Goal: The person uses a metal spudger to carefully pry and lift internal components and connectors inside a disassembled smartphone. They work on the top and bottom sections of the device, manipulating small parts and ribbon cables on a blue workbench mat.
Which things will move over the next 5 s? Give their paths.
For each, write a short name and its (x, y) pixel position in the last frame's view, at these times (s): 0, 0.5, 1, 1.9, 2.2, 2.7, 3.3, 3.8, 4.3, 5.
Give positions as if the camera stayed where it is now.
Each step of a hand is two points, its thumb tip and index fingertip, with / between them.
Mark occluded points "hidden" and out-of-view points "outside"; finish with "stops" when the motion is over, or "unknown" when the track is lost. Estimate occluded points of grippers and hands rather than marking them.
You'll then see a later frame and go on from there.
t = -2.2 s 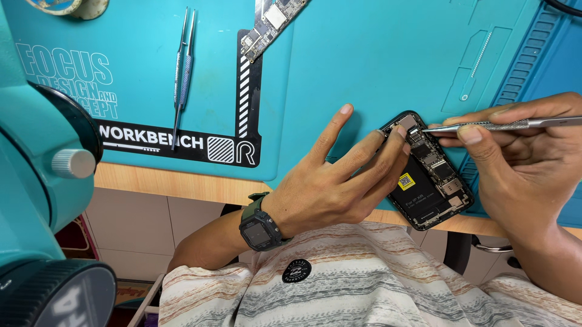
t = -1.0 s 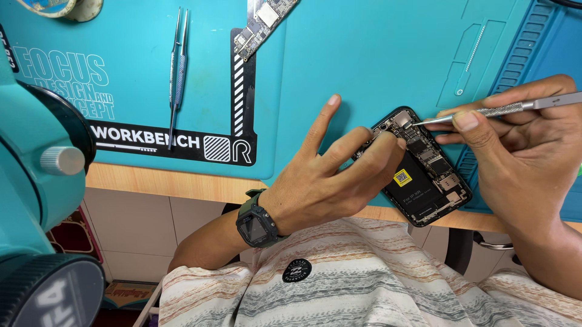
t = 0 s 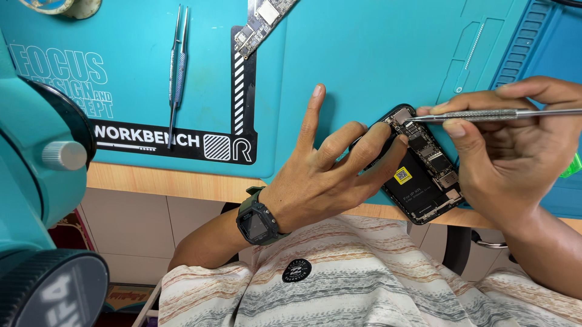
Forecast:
opened smartphone with yellow battery sticker: (418, 165) (417, 165) (418, 166) (417, 166) (417, 166) (419, 166) (419, 166) (419, 183) (415, 178) (413, 174)
silver knurled metal tweezers: (498, 114) (495, 105) (492, 97) (494, 94) (493, 92) (491, 90) (494, 91) (564, 117) (488, 220) (445, 199)
left hand: (387, 149)/(403, 136) (385, 148)/(400, 137) (388, 150)/(400, 138) (386, 150)/(403, 134) (388, 150)/(403, 135) (386, 150)/(404, 136) (385, 149)/(398, 136) (395, 137)/(418, 148) (390, 116)/(419, 121) (407, 111)/(418, 121)
right hand: (454, 113)/(506, 102) (446, 113)/(492, 100) (439, 111)/(475, 98) (441, 106)/(481, 92) (441, 104)/(478, 91) (440, 104)/(474, 92) (446, 102)/(483, 86) (547, 122)/(525, 91) (464, 192)/(492, 210) (434, 177)/(450, 198)

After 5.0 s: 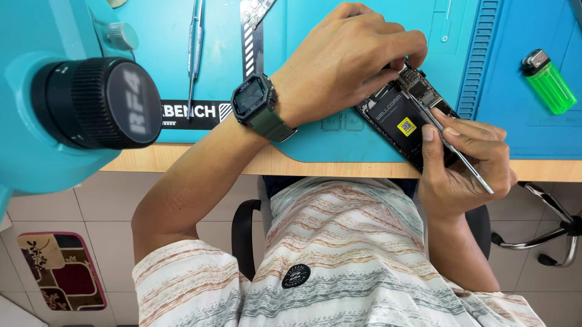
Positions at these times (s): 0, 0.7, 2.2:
silver knurled metal tweezers: (446, 139) (450, 134) (451, 127)
left hand: (397, 62)/(407, 64) (396, 56)/(414, 61) (397, 57)/(417, 57)
right hand: (431, 121)/(450, 137) (429, 113)/(449, 129) (426, 106)/(448, 119)

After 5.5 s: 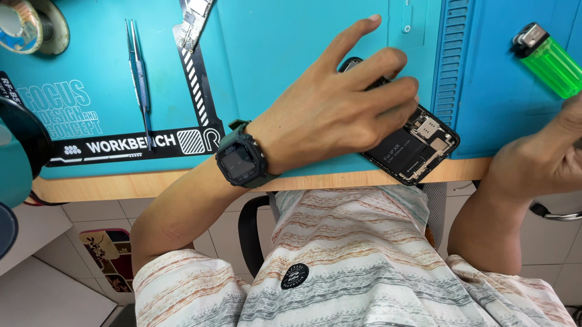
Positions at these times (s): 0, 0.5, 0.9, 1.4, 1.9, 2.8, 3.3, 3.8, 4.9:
silver knurled metal tweezers: hidden hidden hidden (526, 103) (518, 101) (517, 93) (518, 91) (519, 94) (520, 88)
left hand: (408, 86)/(396, 98) (416, 91)/(394, 105) (423, 87)/(382, 110) (404, 85)/(392, 103) stops

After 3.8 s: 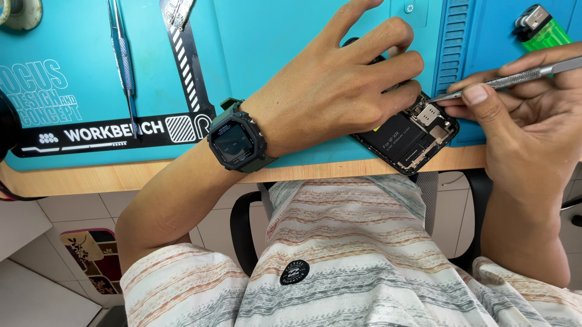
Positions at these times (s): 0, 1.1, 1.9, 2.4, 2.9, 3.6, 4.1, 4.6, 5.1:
silver knurled metal tweezers: (519, 77) (520, 70) (518, 69) (514, 71) (577, 66) (500, 153) (455, 186) stops
left hand: (404, 63)/(391, 83) (404, 64)/(392, 86) (400, 65)/(391, 90) (401, 65)/(388, 88) (377, 172)/(390, 90) (378, 154)/(397, 89) (404, 130)/(396, 89) (407, 116)/(396, 96) (409, 138)/(397, 94)
right hand: (469, 80)/(510, 70) (465, 74)/(508, 65) (469, 75)/(505, 60) (477, 70)/(513, 58) (575, 70)/(557, 52) (461, 135)/(500, 143) (431, 158)/(458, 175) (426, 159)/(455, 175) (426, 157)/(454, 176)

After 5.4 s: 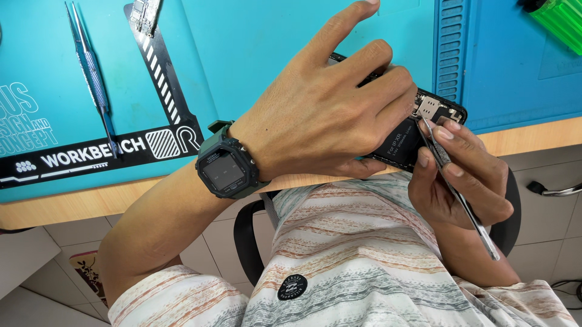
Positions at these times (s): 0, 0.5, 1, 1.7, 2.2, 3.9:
silver knurled metal tweezers: (456, 182) (498, 181) (527, 69) (529, 55) (535, 64) (553, 41)
left hand: (413, 130)/(391, 88) (405, 140)/(391, 90) (401, 135)/(385, 98) (400, 123)/(380, 104) (392, 158)/(387, 105) (384, 160)/(395, 85)
right hand: (429, 154)/(456, 172) (458, 149)/(505, 168) (482, 69)/(527, 47) (470, 60)/(505, 36) (478, 72)/(497, 51) (537, 46)/(557, 6)

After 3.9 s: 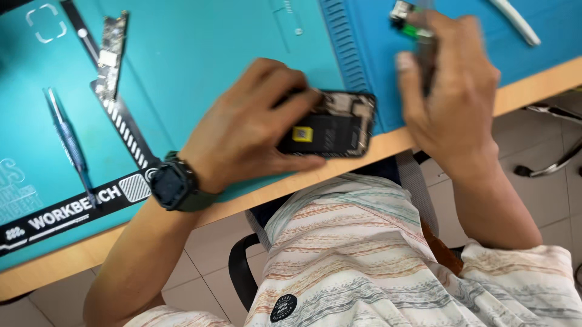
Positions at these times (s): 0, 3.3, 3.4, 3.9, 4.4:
opened smartphone with yellow battery sticker: (314, 123) (316, 113) (319, 119) (316, 148) (322, 133)
silver knurled metal tweezers: (425, 45) (406, 78) stops
left hand: (327, 161)/(314, 99) (319, 145)/(312, 79) (321, 147)/(315, 86) (303, 158)/(305, 129) (334, 164)/(323, 60)

